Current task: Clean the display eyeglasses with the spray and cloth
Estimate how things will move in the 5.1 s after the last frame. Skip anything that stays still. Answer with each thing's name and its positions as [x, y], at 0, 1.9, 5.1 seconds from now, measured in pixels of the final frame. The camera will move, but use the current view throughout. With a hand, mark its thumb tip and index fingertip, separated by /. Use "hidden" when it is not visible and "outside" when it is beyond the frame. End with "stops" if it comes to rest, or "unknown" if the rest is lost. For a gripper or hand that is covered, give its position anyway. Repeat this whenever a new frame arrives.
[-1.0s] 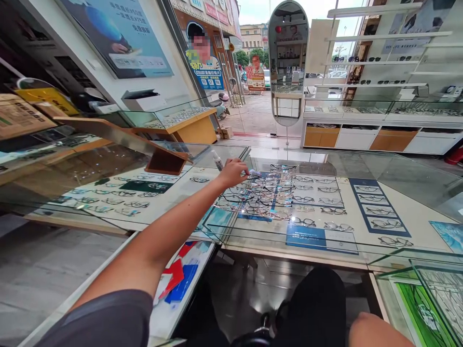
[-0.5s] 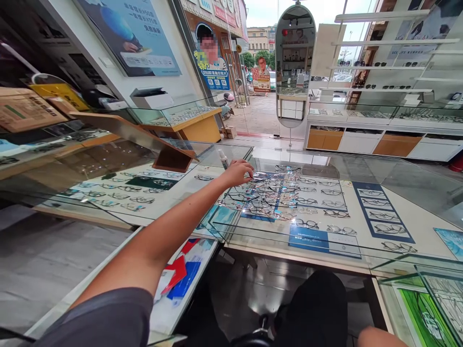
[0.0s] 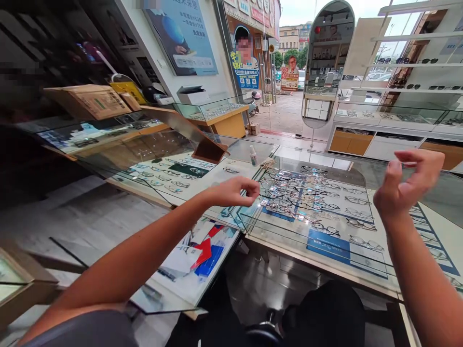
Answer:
left hand: [250, 201]/[248, 201] [229, 183]/[228, 177] [283, 153]/[272, 152]
right hand: [390, 168]/[387, 157] [368, 188]/[372, 189] [357, 184]/[353, 184]

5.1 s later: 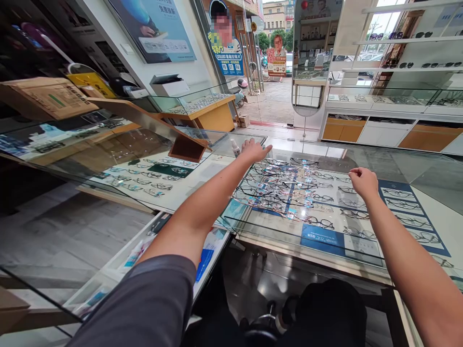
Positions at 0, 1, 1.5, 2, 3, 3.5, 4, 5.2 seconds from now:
glass-fronted display drawer: [156, 262] hidden hidden [185, 225] [182, 216] [184, 215] [177, 212] [177, 212]
right hand: [351, 173]/[347, 172] [353, 172]/[350, 172] [352, 172]/[351, 172] [351, 172]/[350, 172] [351, 174]/[355, 179] [355, 176]/[357, 181] [355, 176]/[355, 180] [324, 142]/[328, 149]

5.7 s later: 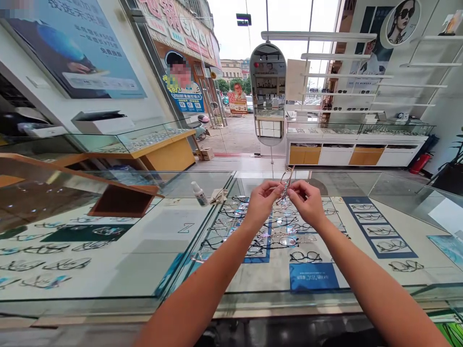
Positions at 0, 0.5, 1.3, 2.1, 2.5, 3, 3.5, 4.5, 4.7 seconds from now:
thin metal-framed eyeglasses: [287, 184] [291, 183] [292, 186] [288, 187] [286, 189] [282, 186] [284, 183] [270, 174] [279, 177]
left hand: [286, 186]/[281, 188] [273, 186]/[269, 190] [276, 197]/[268, 200] [284, 191]/[281, 194] [288, 196]/[280, 196] [284, 190]/[277, 189] [281, 187]/[279, 188] [276, 177]/[271, 179] [280, 183]/[277, 184]
right hand: [287, 190]/[289, 194] [295, 187]/[297, 195] [296, 188]/[298, 196] [292, 191]/[294, 199] [290, 193]/[293, 200] [298, 182]/[298, 186] [307, 175]/[314, 168] [300, 190]/[301, 174] [286, 193]/[288, 177]

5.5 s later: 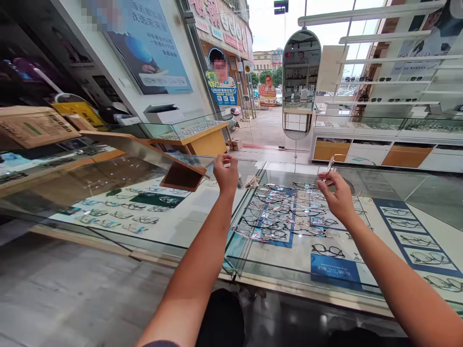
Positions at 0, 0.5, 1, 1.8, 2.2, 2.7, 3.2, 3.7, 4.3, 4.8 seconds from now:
small spray bottle: [238, 179] [237, 174] [283, 171] [291, 183] [293, 184] [257, 162] [230, 173] [229, 174] [232, 177] [232, 177]
beige cleaning cloth: [252, 181] [252, 181] [252, 181] [252, 181] [252, 181] [252, 181] [252, 181] [252, 181] [254, 181] [242, 164]
thin metal-framed eyeglasses: [329, 171] [329, 171] [329, 170] [308, 196] [318, 183] [323, 180] stops
left hand: [238, 156]/[233, 157] [246, 172]/[241, 169] [271, 143]/[282, 172] [301, 173]/[292, 190] [301, 177]/[292, 191] [263, 157]/[261, 163] [240, 175]/[233, 167] [237, 174]/[227, 167] [257, 182]/[256, 185] [245, 165]/[240, 160]
right hand: [317, 179]/[316, 176] [319, 179]/[317, 177] [323, 175]/[316, 178] [305, 190]/[298, 201] [315, 180]/[306, 188] [318, 177]/[310, 183] stops

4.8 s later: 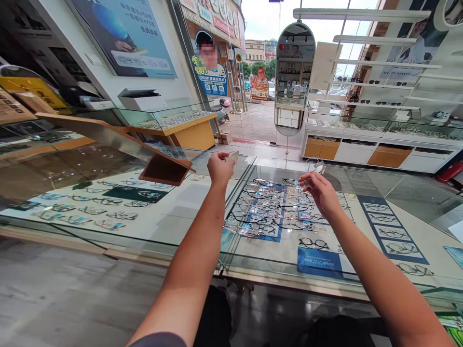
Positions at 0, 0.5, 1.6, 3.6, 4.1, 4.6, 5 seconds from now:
beige cleaning cloth: [231, 159] [282, 178] [293, 189] [297, 186] [295, 182] [247, 155] [244, 153]
thin metal-framed eyeglasses: [314, 175] [314, 171] [307, 177] [291, 164] [288, 162] [245, 131] [244, 130]
left hand: [235, 160]/[229, 155] [278, 164]/[277, 165] [299, 178]/[283, 181] [297, 183]/[296, 184] [295, 180]/[293, 182] [253, 140]/[251, 149] [254, 137]/[251, 148]

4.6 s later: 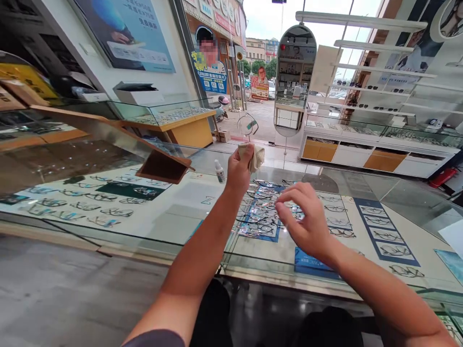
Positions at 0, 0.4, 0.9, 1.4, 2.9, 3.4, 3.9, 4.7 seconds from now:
beige cleaning cloth: [252, 157] [254, 154] [254, 155] [255, 155] [265, 161] [304, 165] [340, 153] [331, 154]
thin metal-framed eyeglasses: [247, 132] [246, 131] [247, 132] [248, 132] [260, 140] [305, 142] [350, 108] [344, 118]
left hand: [255, 141]/[252, 150] [256, 138]/[252, 149] [255, 140]/[253, 149] [256, 141]/[253, 150] [267, 149]/[266, 157] [313, 154]/[304, 159] [368, 147]/[345, 153] [344, 131]/[330, 153]

